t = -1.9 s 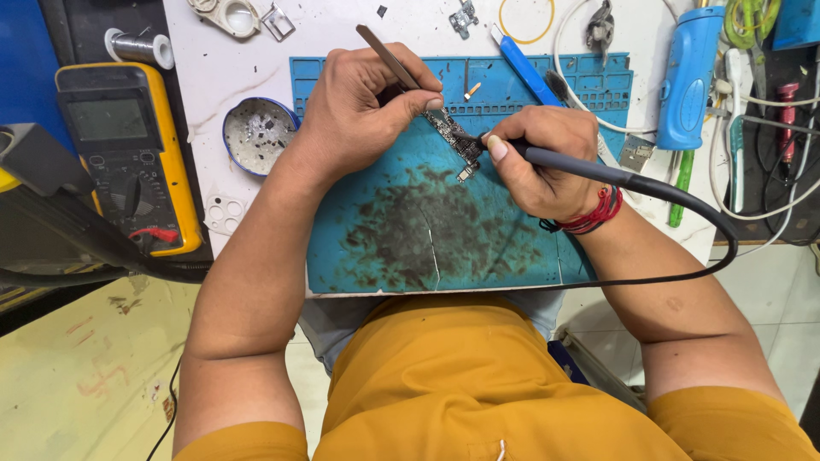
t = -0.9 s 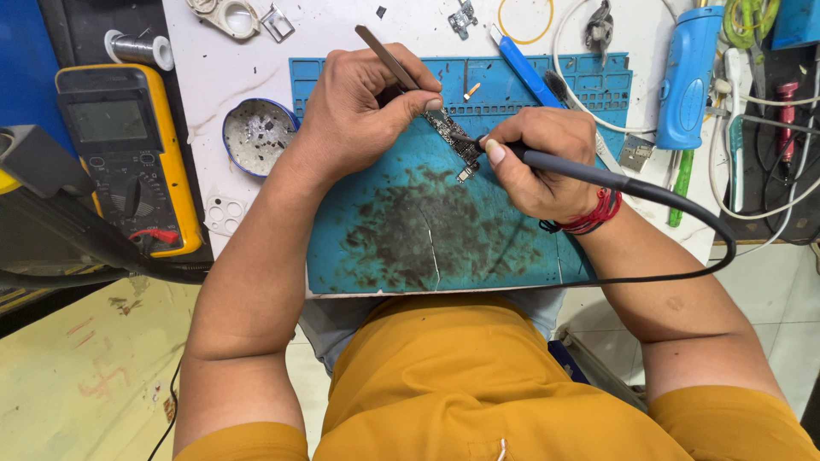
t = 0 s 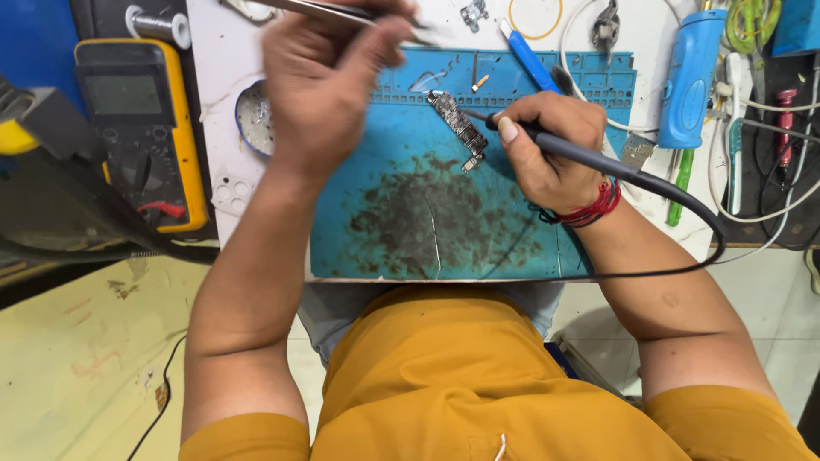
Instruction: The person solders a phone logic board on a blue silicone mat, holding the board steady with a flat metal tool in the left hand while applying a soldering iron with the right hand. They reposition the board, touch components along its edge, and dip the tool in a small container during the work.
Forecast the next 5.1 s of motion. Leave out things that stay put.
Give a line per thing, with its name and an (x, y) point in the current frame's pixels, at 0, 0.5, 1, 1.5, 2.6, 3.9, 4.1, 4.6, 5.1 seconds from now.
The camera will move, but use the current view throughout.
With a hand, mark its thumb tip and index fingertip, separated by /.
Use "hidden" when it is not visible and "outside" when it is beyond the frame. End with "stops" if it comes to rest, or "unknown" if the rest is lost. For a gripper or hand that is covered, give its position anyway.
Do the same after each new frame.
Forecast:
metal tweezers: (340, 14) (212, 149) (220, 134) (212, 137) (402, 74) (393, 71) (395, 71) (394, 70) (373, 61)
grey soldering iron: (561, 146) (546, 148) (541, 148) (537, 147) (578, 129) (568, 137) stops
left hand: (397, 28)/(395, 17) (242, 130)/(228, 120) (249, 115)/(233, 104) (238, 115)/(226, 110) (441, 87)/(436, 84) (431, 77)/(424, 76) (432, 78)/(425, 77) (430, 78)/(424, 77) (414, 64)/(407, 67)
right hand: (505, 120)/(507, 121) (496, 121)/(495, 117) (489, 123)/(492, 114) (491, 123)/(492, 109) (528, 103)/(527, 111) (509, 116)/(516, 125) stops

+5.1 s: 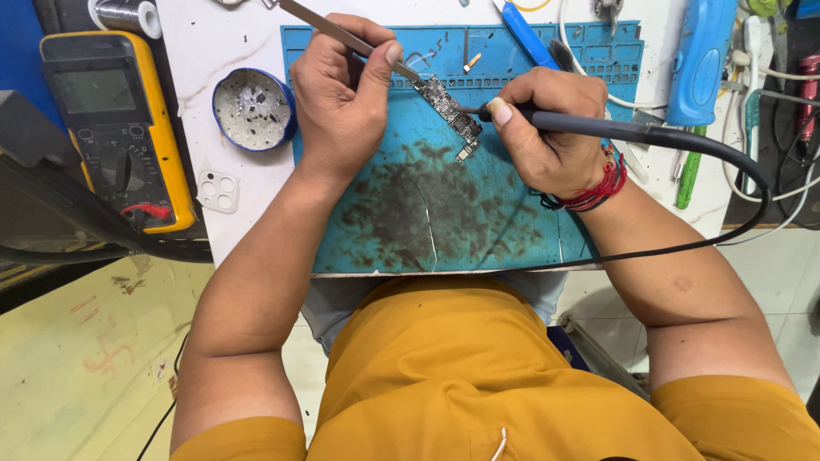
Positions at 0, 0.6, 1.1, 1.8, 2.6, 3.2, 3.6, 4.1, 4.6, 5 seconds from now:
metal tweezers: (351, 41) (359, 45) (361, 49) (362, 52) (396, 72) (392, 69) (393, 69) (374, 63) (373, 63) (380, 54)
grey soldering iron: (561, 122) (535, 129) (531, 132) (551, 128) (556, 136) (554, 139) (557, 142) (488, 140) (553, 85) (559, 136)
left hand: (396, 43)/(389, 46) (401, 46)/(394, 45) (402, 47)/(395, 50) (405, 52)/(397, 54) (435, 81)/(428, 80) (430, 77)/(423, 76) (433, 78)/(425, 78) (415, 67)/(407, 64) (412, 65)/(404, 65) (419, 68)/(412, 65)
right hand: (499, 102)/(503, 108) (482, 107)/(485, 97) (474, 111)/(477, 101) (500, 97)/(506, 95) (501, 117)/(508, 117) (499, 118)/(507, 121) (502, 119)/(511, 122) (459, 141)/(470, 100) (506, 93)/(535, 23) (502, 117)/(509, 109)

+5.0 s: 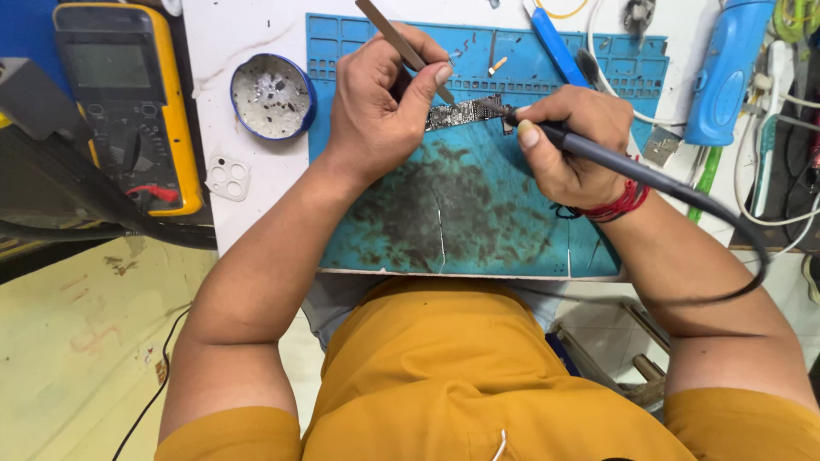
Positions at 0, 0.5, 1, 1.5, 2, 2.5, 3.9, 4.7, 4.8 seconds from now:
right hand: (523, 122)/(530, 115) (512, 133)/(520, 126) (514, 134)/(520, 127) (514, 132)/(517, 124) (514, 137)/(516, 129) (511, 135)/(514, 128) (512, 129)/(513, 129) stops

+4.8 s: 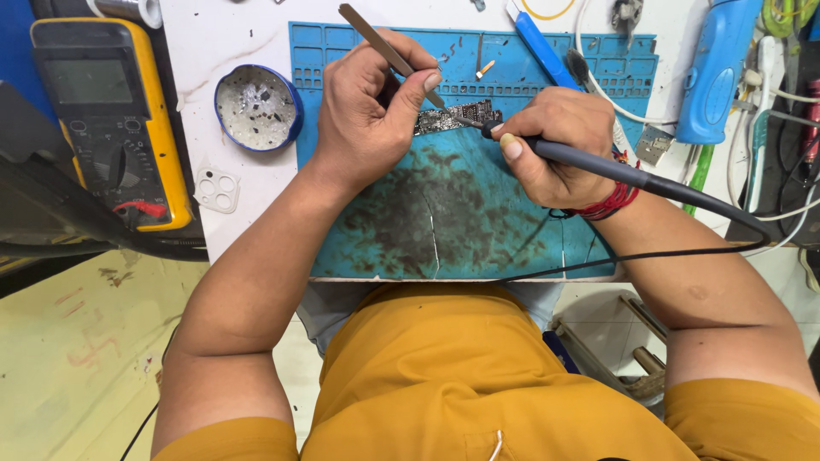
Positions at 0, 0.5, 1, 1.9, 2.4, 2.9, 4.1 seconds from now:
metal tweezers: (393, 58) (393, 57) (391, 60) (439, 115) (439, 115) (439, 115) (320, 78)

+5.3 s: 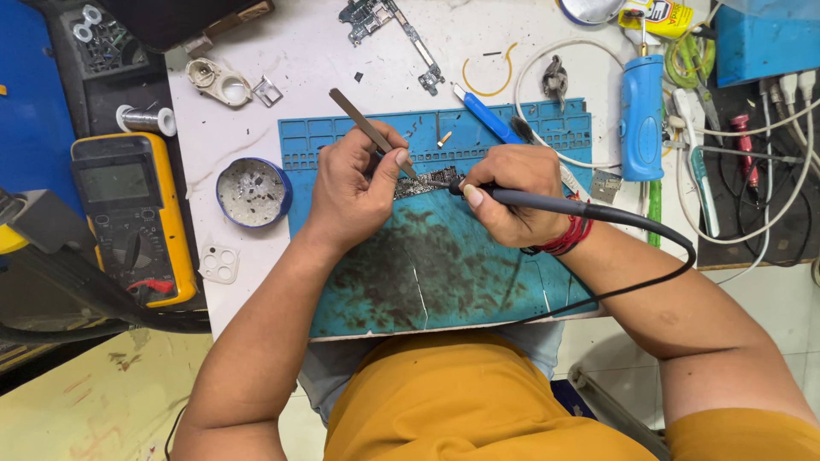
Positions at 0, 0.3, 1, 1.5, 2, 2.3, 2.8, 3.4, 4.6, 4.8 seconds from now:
grey soldering iron: (516, 197) (514, 201) (513, 203) (512, 202) (514, 203) (518, 173) (510, 210) stops
right hand: (471, 187)/(475, 189) (470, 189)/(474, 191) (471, 192)/(473, 192) (471, 191)/(473, 191) (472, 188)/(474, 188) (482, 167)/(490, 152) (468, 193)/(473, 195) stops

